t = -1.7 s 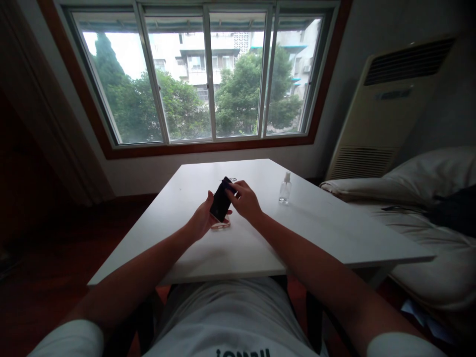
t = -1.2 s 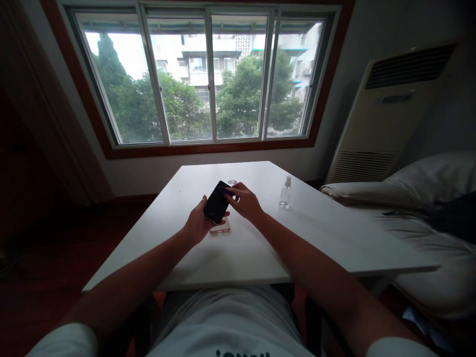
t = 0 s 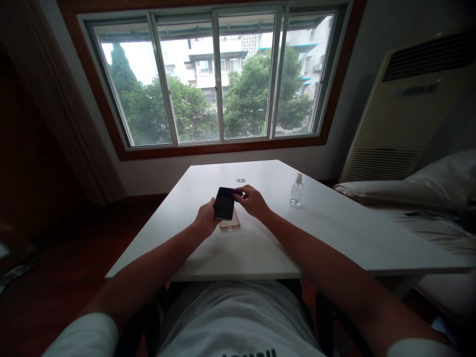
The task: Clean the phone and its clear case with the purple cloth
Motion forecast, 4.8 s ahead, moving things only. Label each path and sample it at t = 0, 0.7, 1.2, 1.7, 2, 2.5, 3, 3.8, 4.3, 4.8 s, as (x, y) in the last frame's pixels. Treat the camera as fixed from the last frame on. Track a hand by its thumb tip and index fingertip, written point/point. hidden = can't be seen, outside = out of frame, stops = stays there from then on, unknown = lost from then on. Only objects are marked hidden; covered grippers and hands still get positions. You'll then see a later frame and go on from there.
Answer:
purple cloth: (237, 192) (224, 203) (230, 200) (229, 201) (229, 202) (232, 198) (218, 210) (223, 208) (236, 194) (218, 211)
right hand: (235, 195)/(234, 191) (228, 205)/(226, 201) (227, 204)/(226, 200) (227, 205)/(226, 200) (229, 203)/(229, 199) (230, 200)/(229, 197) (222, 214)/(219, 209) (225, 211)/(223, 208) (236, 196)/(234, 193) (223, 215)/(218, 211)

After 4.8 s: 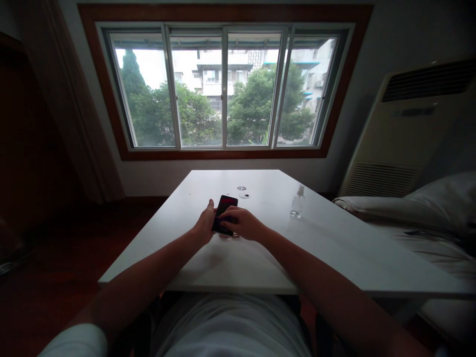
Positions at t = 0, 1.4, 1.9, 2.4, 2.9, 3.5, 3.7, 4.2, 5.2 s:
purple cloth: (219, 219) (229, 211) (241, 203) (232, 208) (224, 228) (236, 208) (225, 215) (236, 206) (232, 214)
left hand: (213, 201)/(226, 210) (211, 200)/(223, 208) (223, 204)/(227, 210) (229, 208)/(230, 212) (219, 208)/(222, 209) (227, 211)/(229, 213) (220, 209)/(223, 209) (222, 208)/(225, 207) (225, 220)/(225, 219)
right hand: (224, 224)/(219, 219) (229, 216)/(226, 212) (238, 205)/(236, 202) (231, 210)/(228, 205) (227, 232)/(219, 228) (237, 209)/(232, 205) (229, 219)/(223, 213) (236, 209)/(233, 205) (232, 215)/(230, 210)

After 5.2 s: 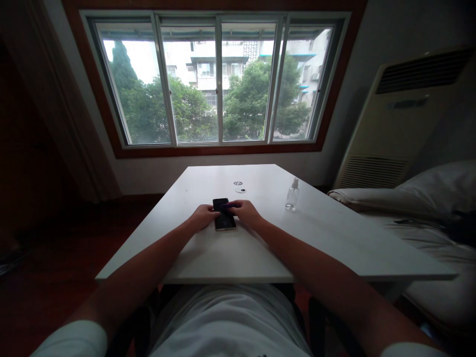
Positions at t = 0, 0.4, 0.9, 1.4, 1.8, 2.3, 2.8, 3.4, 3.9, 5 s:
black smartphone: (223, 213) (224, 214) (224, 214) (225, 216) (227, 217) (225, 217) (230, 215) (230, 202) (223, 207) (227, 187)
clear phone case: (225, 221) (225, 221) (225, 221) (225, 221) (227, 221) (226, 219) (231, 217) (231, 202) (224, 206) (229, 188)
purple cloth: (227, 207) (227, 208) (231, 202) (235, 203) (254, 200) (271, 200) stops
left hand: (221, 214)/(221, 213) (219, 213)/(216, 204) (220, 216)/(218, 209) (221, 219)/(220, 206) (233, 223)/(225, 211) (231, 231)/(231, 218) (227, 230)/(235, 215) (228, 206)/(227, 208) (219, 192)/(222, 192) (219, 196)/(213, 196)
right hand: (228, 209)/(226, 204) (229, 209)/(226, 206) (232, 204)/(230, 198) (238, 203)/(236, 200) (255, 195)/(255, 195) (245, 196)/(248, 197) (236, 206)/(242, 210) (238, 188)/(239, 181) (230, 196)/(228, 187) (244, 185)/(247, 178)

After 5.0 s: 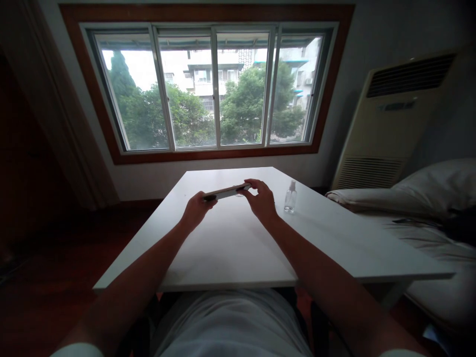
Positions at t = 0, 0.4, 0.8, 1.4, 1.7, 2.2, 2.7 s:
black smartphone: (225, 191) (224, 191) (223, 192) (221, 210) (223, 204) (236, 210) (235, 213)
clear phone case: (225, 193) (224, 192) (223, 193) (221, 211) (223, 205) (236, 211) (235, 214)
left hand: (217, 201)/(211, 200) (215, 196)/(214, 195) (213, 194)/(213, 197) (205, 192)/(208, 207) (208, 191)/(215, 202) (225, 217)/(225, 218) (227, 226)/(225, 223)
right hand: (241, 190)/(245, 182) (238, 188)/(241, 184) (234, 192)/(237, 195) (227, 227)/(226, 202) (223, 221)/(228, 199) (233, 217)/(244, 202) (228, 221)/(238, 209)

